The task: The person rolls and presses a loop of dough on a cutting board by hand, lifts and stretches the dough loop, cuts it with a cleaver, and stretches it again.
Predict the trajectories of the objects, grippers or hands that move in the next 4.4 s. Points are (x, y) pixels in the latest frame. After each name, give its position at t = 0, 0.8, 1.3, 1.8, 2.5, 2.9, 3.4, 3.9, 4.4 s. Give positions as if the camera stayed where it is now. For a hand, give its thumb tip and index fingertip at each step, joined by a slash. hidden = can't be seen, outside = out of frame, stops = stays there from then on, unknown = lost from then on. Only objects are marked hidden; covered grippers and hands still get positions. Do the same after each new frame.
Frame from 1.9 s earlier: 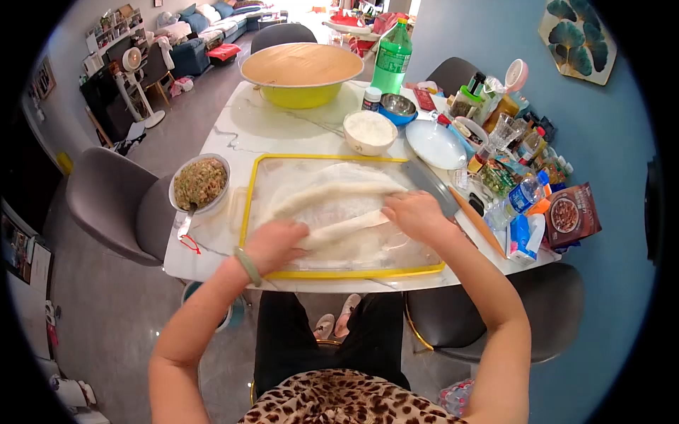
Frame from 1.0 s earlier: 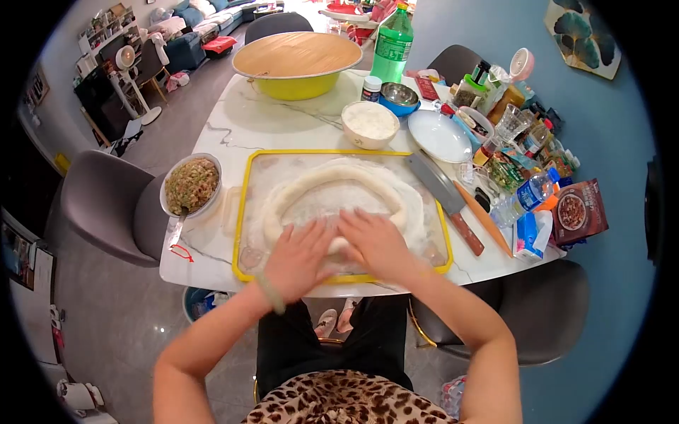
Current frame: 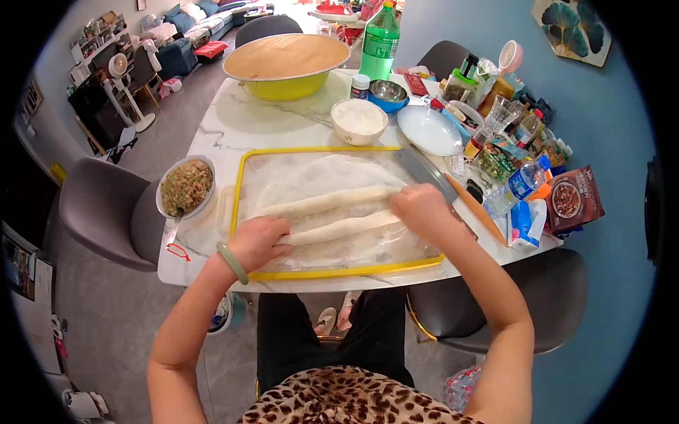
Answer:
loop of white dough: (337, 198) (326, 187) (324, 174) (325, 168) (324, 168) (324, 165) (322, 164) (333, 205) (329, 177)
left hand: (279, 236)/(274, 222) (328, 271)/(324, 228) (315, 268)/(311, 225) (298, 264)/(301, 228) (289, 260)/(288, 223) (289, 236)/(287, 203) (310, 234)/(307, 202) (276, 227)/(267, 213) (329, 214)/(327, 197)
right hand: (392, 191)/(392, 191) (333, 235)/(328, 212) (341, 247)/(333, 226) (344, 245)/(333, 225) (319, 249)/(310, 229) (304, 196)/(301, 179) (302, 188)/(298, 172) (384, 204)/(390, 204) (332, 199)/(326, 184)

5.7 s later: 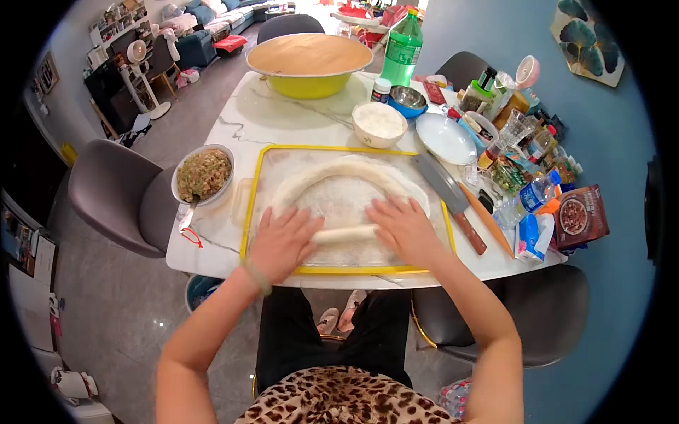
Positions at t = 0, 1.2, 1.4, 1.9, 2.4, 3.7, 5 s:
loop of white dough: (342, 167) (342, 164) (342, 164) (346, 203) (349, 167) (356, 169) (305, 92)
left hand: (303, 229)/(309, 203) (288, 230)/(294, 194) (315, 226)/(323, 198) (331, 236)/(329, 206) (333, 269)/(342, 233) (388, 195)/(379, 193) outside
right hand: (372, 216)/(365, 197) (307, 190)/(307, 171) (337, 185)/(333, 174) (358, 212)/(357, 209) (358, 245)/(347, 219) (380, 177)/(381, 170) (331, 218)/(321, 183)

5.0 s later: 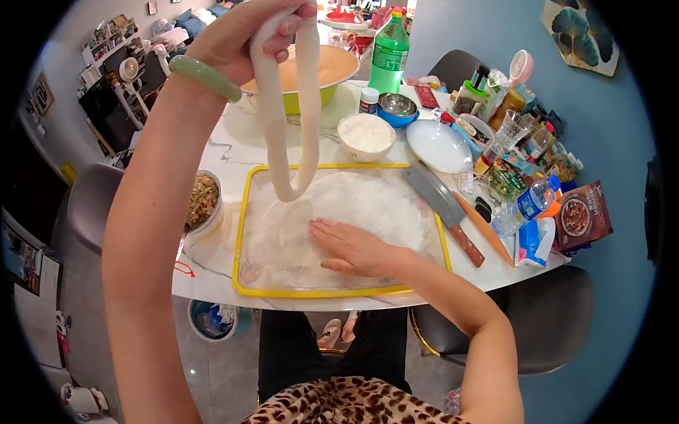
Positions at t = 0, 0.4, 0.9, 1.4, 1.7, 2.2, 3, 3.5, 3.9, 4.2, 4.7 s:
loop of white dough: (276, 122) (282, 125) (297, 139) (296, 164) (292, 145) (342, 207) (330, 192) (337, 188) (335, 186) (333, 189) (318, 203)
left hand: outside outside outside/(329, 5) (344, 13)/(350, 37) outside/(304, 18) (289, 253)/(279, 240) (320, 221)/(316, 207) (316, 223)/(312, 200) (313, 234)/(310, 205) (321, 242)/(321, 223) (329, 214)/(328, 206)
right hand: (320, 240)/(309, 205) (292, 211)/(293, 183) (366, 240)/(366, 203) (364, 179)/(368, 137) (321, 127)/(318, 117) (407, 207)/(396, 199) (323, 209)/(320, 195) (318, 209)/(318, 192) (315, 209)/(315, 190) (359, 194)/(362, 194) (329, 204)/(330, 197)

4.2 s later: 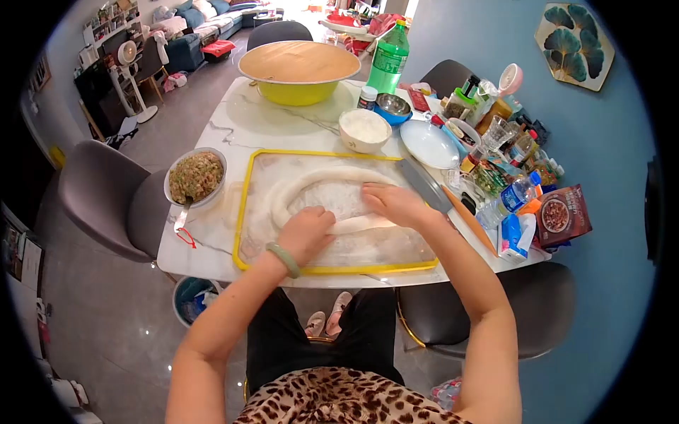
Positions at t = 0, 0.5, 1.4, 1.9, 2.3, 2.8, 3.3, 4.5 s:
loop of white dough: (334, 174) (318, 186) (330, 168) (336, 163) (333, 166) (334, 192) (338, 174) (333, 170)
left hand: (322, 223)/(322, 205) (329, 196)/(328, 190) (323, 231)/(327, 209) (311, 248)/(319, 220) (336, 222)/(344, 201) (324, 229)/(319, 203) (325, 262)/(321, 221) (291, 225)/(296, 197)
right hand: (358, 179)/(359, 181) (329, 188)/(330, 182) (339, 217)/(334, 200) (349, 237)/(336, 217) (336, 181)/(332, 172) (337, 211)/(337, 208) (341, 242)/(332, 219) (346, 205)/(340, 188)

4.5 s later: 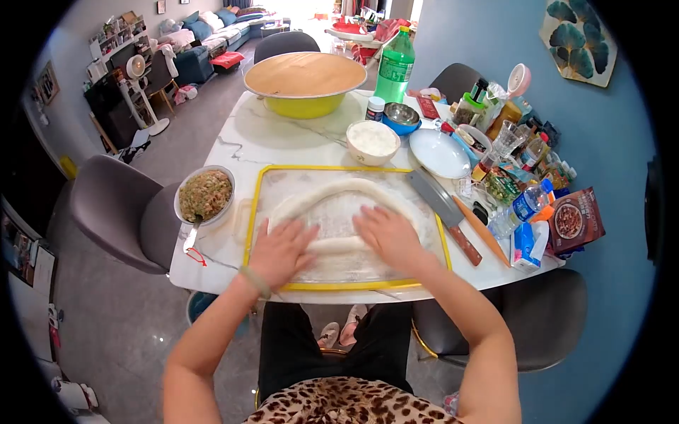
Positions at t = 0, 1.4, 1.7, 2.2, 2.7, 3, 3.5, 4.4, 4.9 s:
loop of white dough: (342, 185) (350, 183) (347, 183) (348, 182) (346, 183) (348, 189) (338, 218) (351, 185) (349, 183)
left hand: (300, 241)/(304, 214) (308, 254)/(309, 219) (299, 251)/(304, 220) (277, 247)/(288, 221) (309, 254)/(314, 219) (323, 250)/(318, 234) (351, 237)/(354, 217) (329, 281)/(335, 248) (313, 275)/(325, 243)
right hand: (355, 219)/(349, 203) (330, 229)/(326, 208) (326, 213)/(325, 193) (304, 213)/(311, 191) (304, 216)/(302, 194) (374, 203)/(375, 193) (345, 219)/(344, 207) (358, 262)/(349, 239) (357, 262)/(349, 241)

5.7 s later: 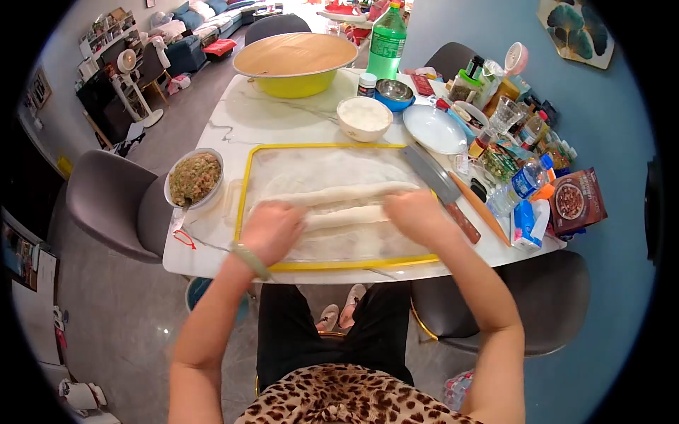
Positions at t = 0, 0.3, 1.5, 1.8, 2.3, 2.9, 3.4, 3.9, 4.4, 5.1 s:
loop of white dough: (339, 195) (338, 167) (335, 158) (333, 158) (330, 157) (333, 155) (337, 181) (341, 165) (336, 156) (333, 158)
left hand: (291, 213)/(292, 200) (324, 188)/(321, 178) (287, 241)/(294, 212) (300, 192)/(301, 175) (319, 242)/(318, 204) (313, 208)/(316, 177) (276, 228)/(276, 215) (325, 191)/(322, 179) (318, 188)/(318, 164) (297, 243)/(303, 215)
right hand: (378, 194)/(383, 194) (328, 187)/(326, 172) (372, 230)/(361, 210) (336, 172)/(338, 163) (331, 231)/(324, 211) (326, 188)/(324, 168) (393, 179)/(400, 179) (331, 184)/(329, 172) (339, 180)/(337, 161) (363, 237)/(350, 217)

